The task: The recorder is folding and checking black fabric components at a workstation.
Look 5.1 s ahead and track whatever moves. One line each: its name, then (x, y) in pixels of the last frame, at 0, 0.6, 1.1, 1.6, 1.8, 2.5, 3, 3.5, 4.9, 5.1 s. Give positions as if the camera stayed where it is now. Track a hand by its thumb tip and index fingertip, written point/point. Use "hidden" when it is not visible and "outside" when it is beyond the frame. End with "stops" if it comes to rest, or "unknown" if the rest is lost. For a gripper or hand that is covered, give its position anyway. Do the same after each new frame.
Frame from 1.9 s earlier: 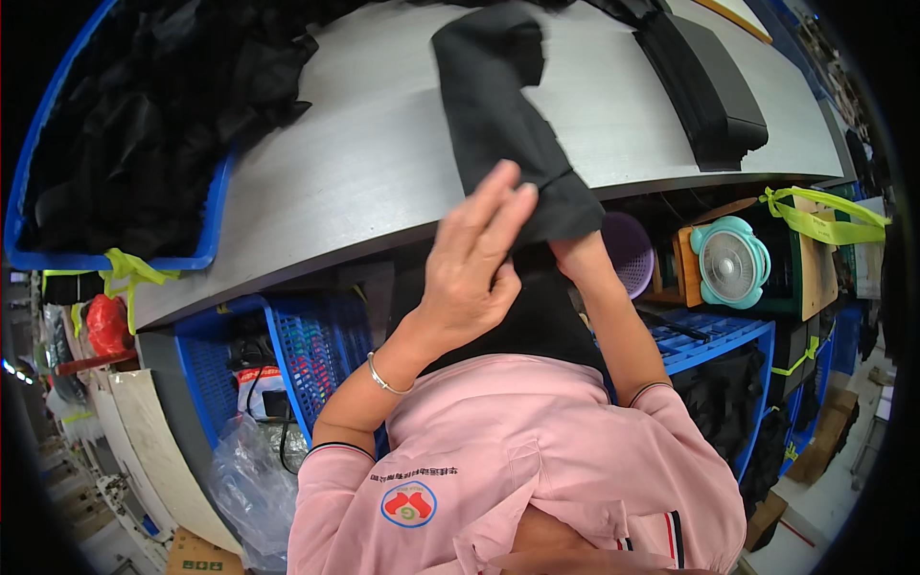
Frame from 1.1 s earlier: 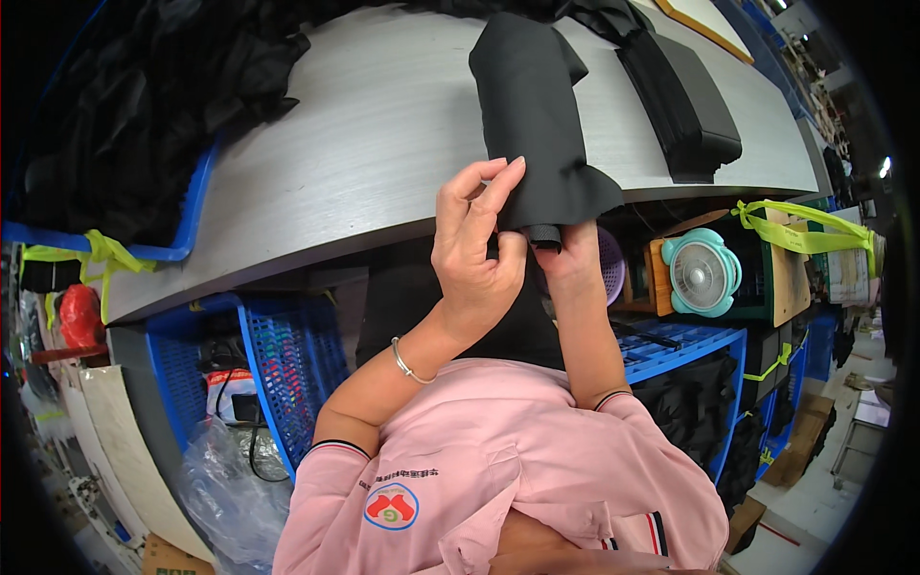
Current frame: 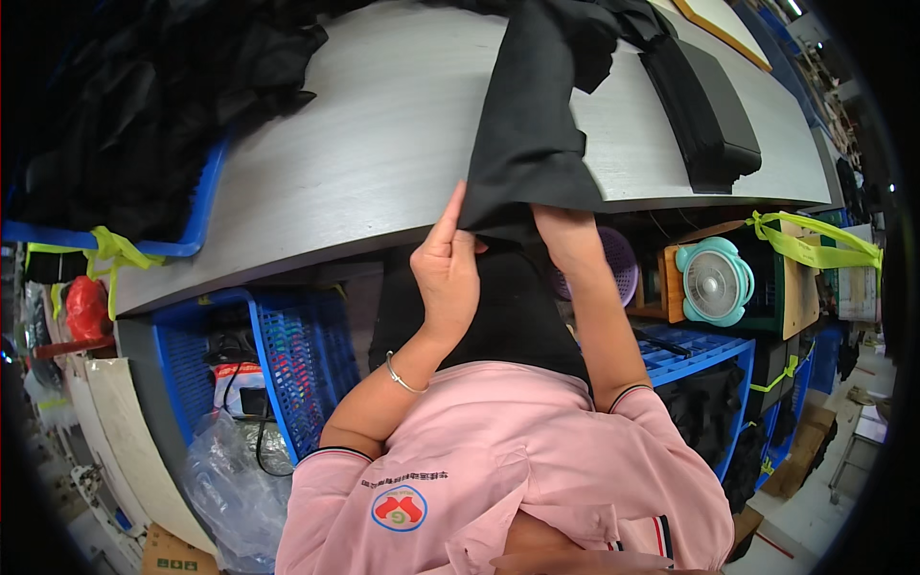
black fabric sleeve with strap loop: (532, 122) (535, 132) (508, 131) (515, 131) (491, 141) (467, 177) (646, 267) (680, 439) hidden hidden
black fabric sleeve with strap loop: hidden hidden hidden hidden hidden hidden hidden hidden (409, 116) (458, 141)
left hand: (466, 230)/(466, 192) (503, 236)/(512, 231) (464, 231)/(438, 205) (395, 207)/(392, 197) (482, 176)/(501, 148) (472, 168)/(464, 110) (416, 116)/(394, 89) (437, 152)/(416, 114) (431, 175)/(443, 173) (456, 226)/(455, 226)
right hand: (526, 180)/(531, 154) (494, 229)/(496, 210) (482, 209)/(481, 191) (484, 200)/(490, 188) (466, 232)/(470, 217) (534, 256)/(555, 232) (647, 329)/(649, 315) (692, 447)/(688, 457) (518, 164)/(527, 135) (519, 177)/(531, 145)

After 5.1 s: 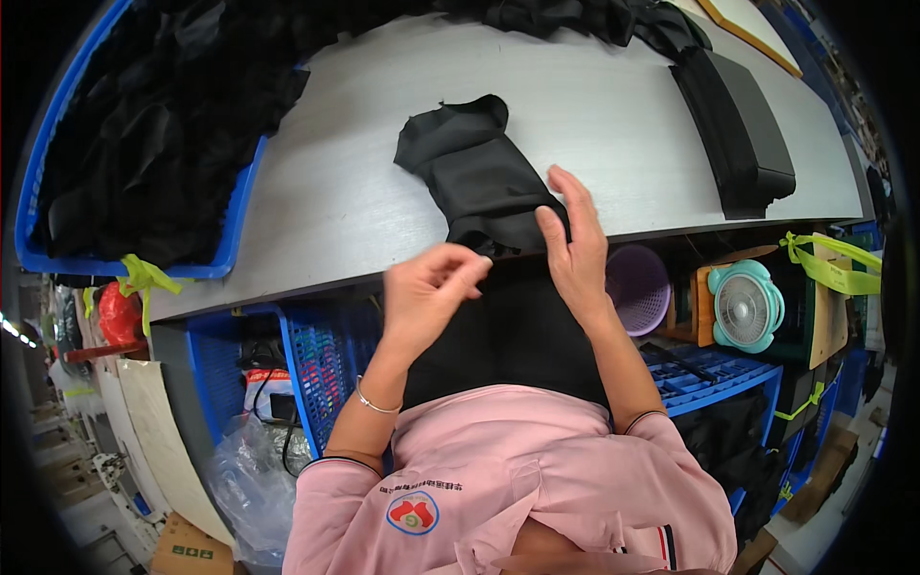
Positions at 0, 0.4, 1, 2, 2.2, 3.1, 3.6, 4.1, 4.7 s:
black fabric sleeve with strap loop: (480, 172) (498, 177) (562, 250) (567, 288) (566, 285) (506, 201) (510, 253) (508, 306) (538, 328)
left hand: (478, 261)/(478, 259) (492, 227)/(501, 218) (572, 356)/(581, 332) (499, 207)/(504, 216) (515, 215)/(513, 209) (444, 158)/(446, 151) (507, 217)/(494, 229) (439, 211)/(480, 222) (552, 292)/(560, 263)
right hand: (543, 210)/(556, 176) (511, 270)/(507, 255) (550, 136)/(536, 124) (559, 193)/(549, 174) (581, 202)/(566, 182) (486, 277)/(483, 243) (534, 245)/(571, 191) (538, 226)/(520, 238) (451, 328)/(447, 340)

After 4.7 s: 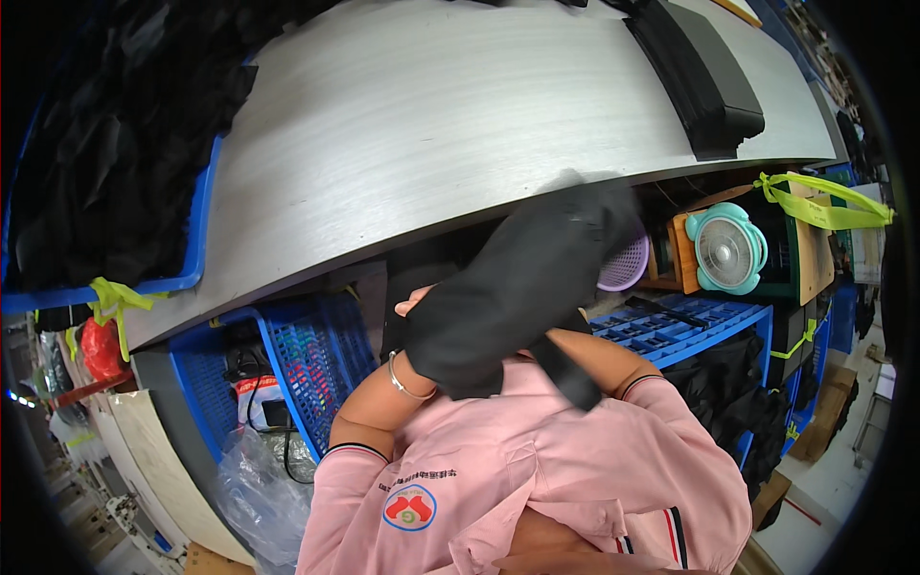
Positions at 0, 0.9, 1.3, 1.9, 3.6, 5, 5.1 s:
black fabric sleeve with strap loop: (520, 287) (435, 300) (449, 246) (433, 240) (419, 100) (449, 92) (451, 85)
left hand: (530, 246)/(533, 217) (492, 266)/(479, 212) (473, 274)/(473, 239) (461, 252)/(459, 215) (388, 158)/(393, 138) (404, 109)/(424, 99) (404, 115)/(431, 96)
right hand: (431, 302)/(429, 315) (536, 283)/(517, 279) (573, 148)/(554, 142) (505, 211)/(507, 209) (512, 111)/(511, 102) (476, 191)/(470, 165) (455, 193)/(454, 143)

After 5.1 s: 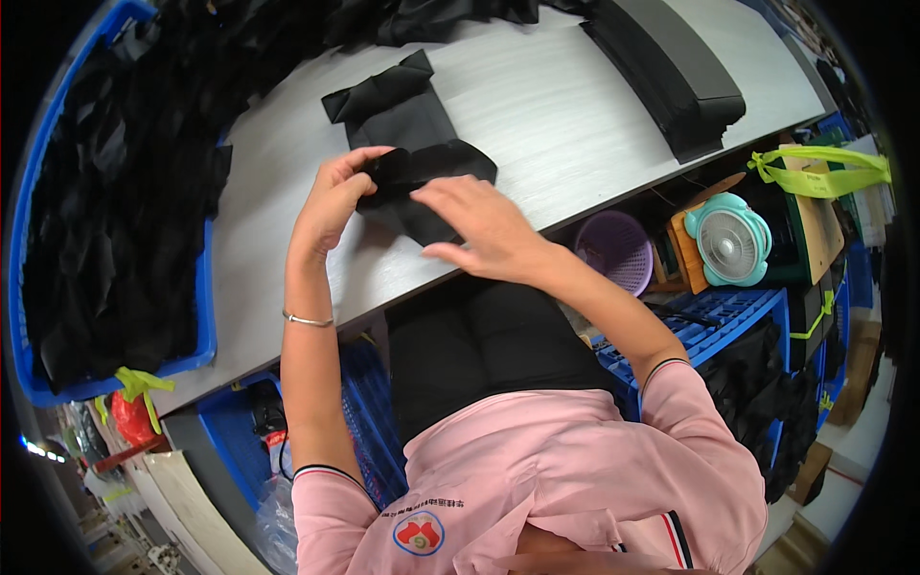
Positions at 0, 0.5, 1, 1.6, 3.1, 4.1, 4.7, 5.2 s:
black fabric sleeve with strap loop: (410, 144) (402, 153) (401, 153) (401, 153) (399, 149) (490, 171) (508, 187) (506, 188)
dark gray flat insert panel: (684, 46) (684, 46) (676, 42) (552, 199) (486, 284) hidden hidden hidden
left hand: (371, 182)/(395, 156) (378, 203)/(395, 159) (407, 174)/(383, 151) (526, 252)/(562, 243) (385, 227)/(384, 196) (484, 326)/(444, 260) (487, 306)/(483, 257) (485, 314)/(489, 261)
right hand: (432, 253)/(421, 205) (503, 220)/(489, 190) (679, 66)/(688, 67) (563, 265)/(571, 254) (541, 316)/(536, 273) (521, 220)/(508, 194) (552, 230)/(520, 205) (545, 229)/(514, 207)

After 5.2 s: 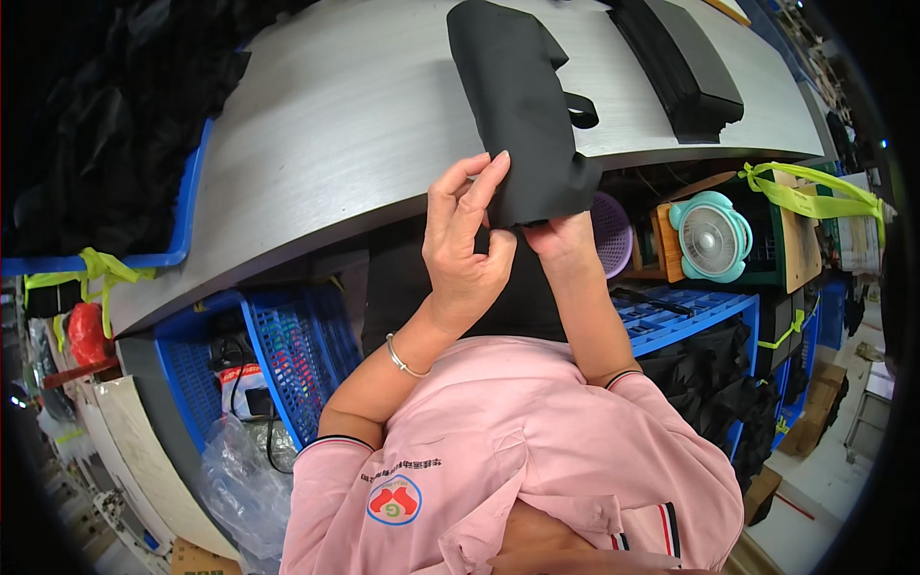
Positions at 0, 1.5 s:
black fabric sleeve with strap loop: (522, 118) (481, 121)
left hand: (486, 225)/(506, 161) (485, 231)/(492, 236)
right hand: (555, 155)/(527, 135) (450, 204)/(443, 175)

